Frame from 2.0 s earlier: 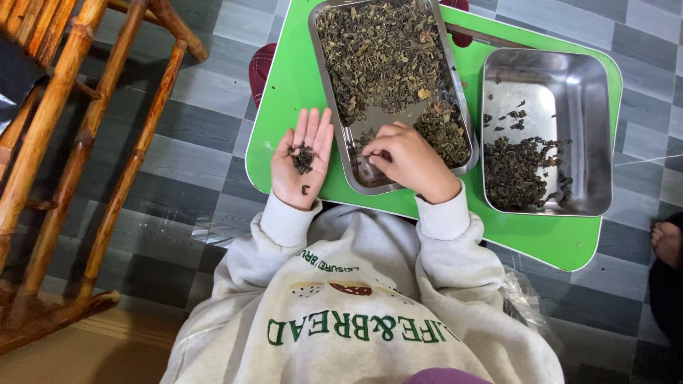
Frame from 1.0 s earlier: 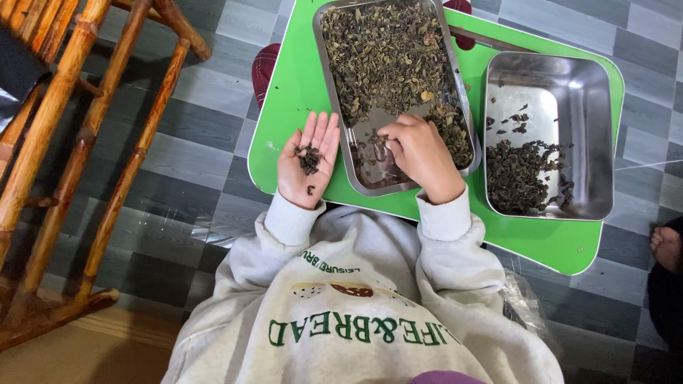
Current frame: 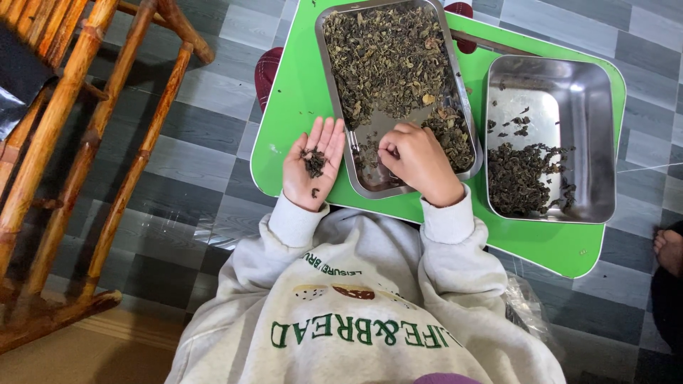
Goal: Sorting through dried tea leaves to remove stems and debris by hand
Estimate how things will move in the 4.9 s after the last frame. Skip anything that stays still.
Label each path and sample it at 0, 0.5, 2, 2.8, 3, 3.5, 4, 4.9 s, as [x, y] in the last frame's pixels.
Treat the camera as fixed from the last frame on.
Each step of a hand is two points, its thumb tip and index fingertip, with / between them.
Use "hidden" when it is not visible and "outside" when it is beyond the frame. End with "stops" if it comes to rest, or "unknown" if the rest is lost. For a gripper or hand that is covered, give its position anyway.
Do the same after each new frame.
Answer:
left hand: [306, 135]/[321, 118] [320, 135]/[340, 119] [308, 134]/[324, 115] [314, 134]/[333, 115] [310, 133]/[326, 115] [296, 131]/[308, 113] stops
right hand: [383, 152]/[385, 152] [361, 141]/[352, 138] [368, 139]/[368, 139] [382, 125]/[379, 119] [390, 132]/[388, 122] [381, 145]/[377, 132] [379, 142]/[378, 142] [366, 132]/[360, 128]

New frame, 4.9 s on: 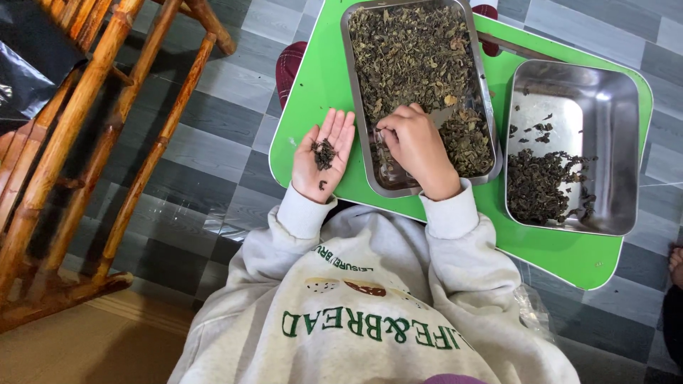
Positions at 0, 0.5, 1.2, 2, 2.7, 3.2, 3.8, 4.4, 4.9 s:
left hand: [318, 127]/[332, 110] [322, 127]/[337, 111] [323, 126]/[338, 111] [323, 125]/[339, 110] [327, 128]/[341, 112] [321, 127]/[337, 112] [331, 130]/[348, 115] [498, 70]/[541, 79] [655, 77]/[629, 46]
right hand: [385, 131]/[379, 127] [382, 131]/[381, 135] [379, 131]/[377, 131] [380, 130]/[378, 130] [373, 137]/[370, 132] [386, 147]/[383, 144] [370, 148]/[364, 143] [589, 184]/[594, 180] [534, 187]/[536, 182]

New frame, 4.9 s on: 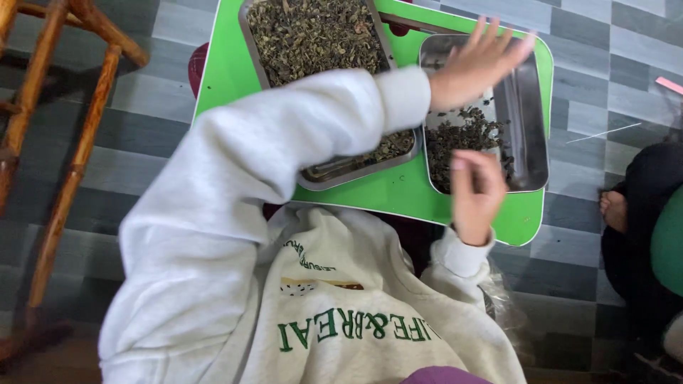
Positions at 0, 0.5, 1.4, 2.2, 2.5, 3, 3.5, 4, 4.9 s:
right hand: [455, 160]/[455, 155] [303, 202]/[316, 163] [303, 175]/[336, 137] [301, 197]/[315, 181] [315, 184]/[333, 178] [309, 176]/[325, 166] [322, 164]/[338, 139] [317, 184]/[343, 152] [330, 156]/[332, 150]

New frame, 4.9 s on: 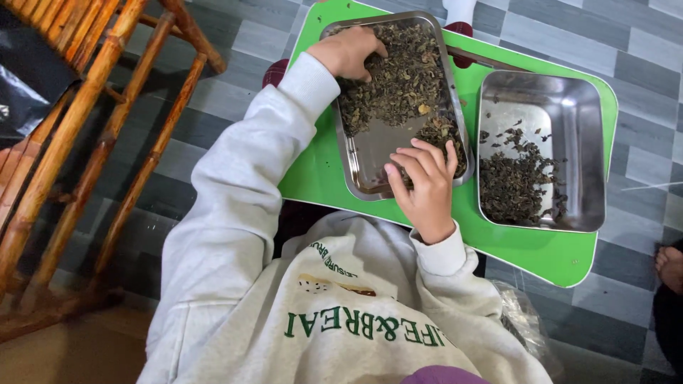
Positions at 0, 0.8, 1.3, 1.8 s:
pinch of dried tea leaves: hidden [379, 37] [383, 40] [416, 70]
left hand: [369, 82]/[386, 52] [388, 45]/[392, 34] [392, 52]/[397, 39] [426, 76]/[436, 71]
right hand: [388, 165]/[390, 160] [401, 162]/[398, 158] [440, 87]/[426, 72] [432, 59]/[417, 52]

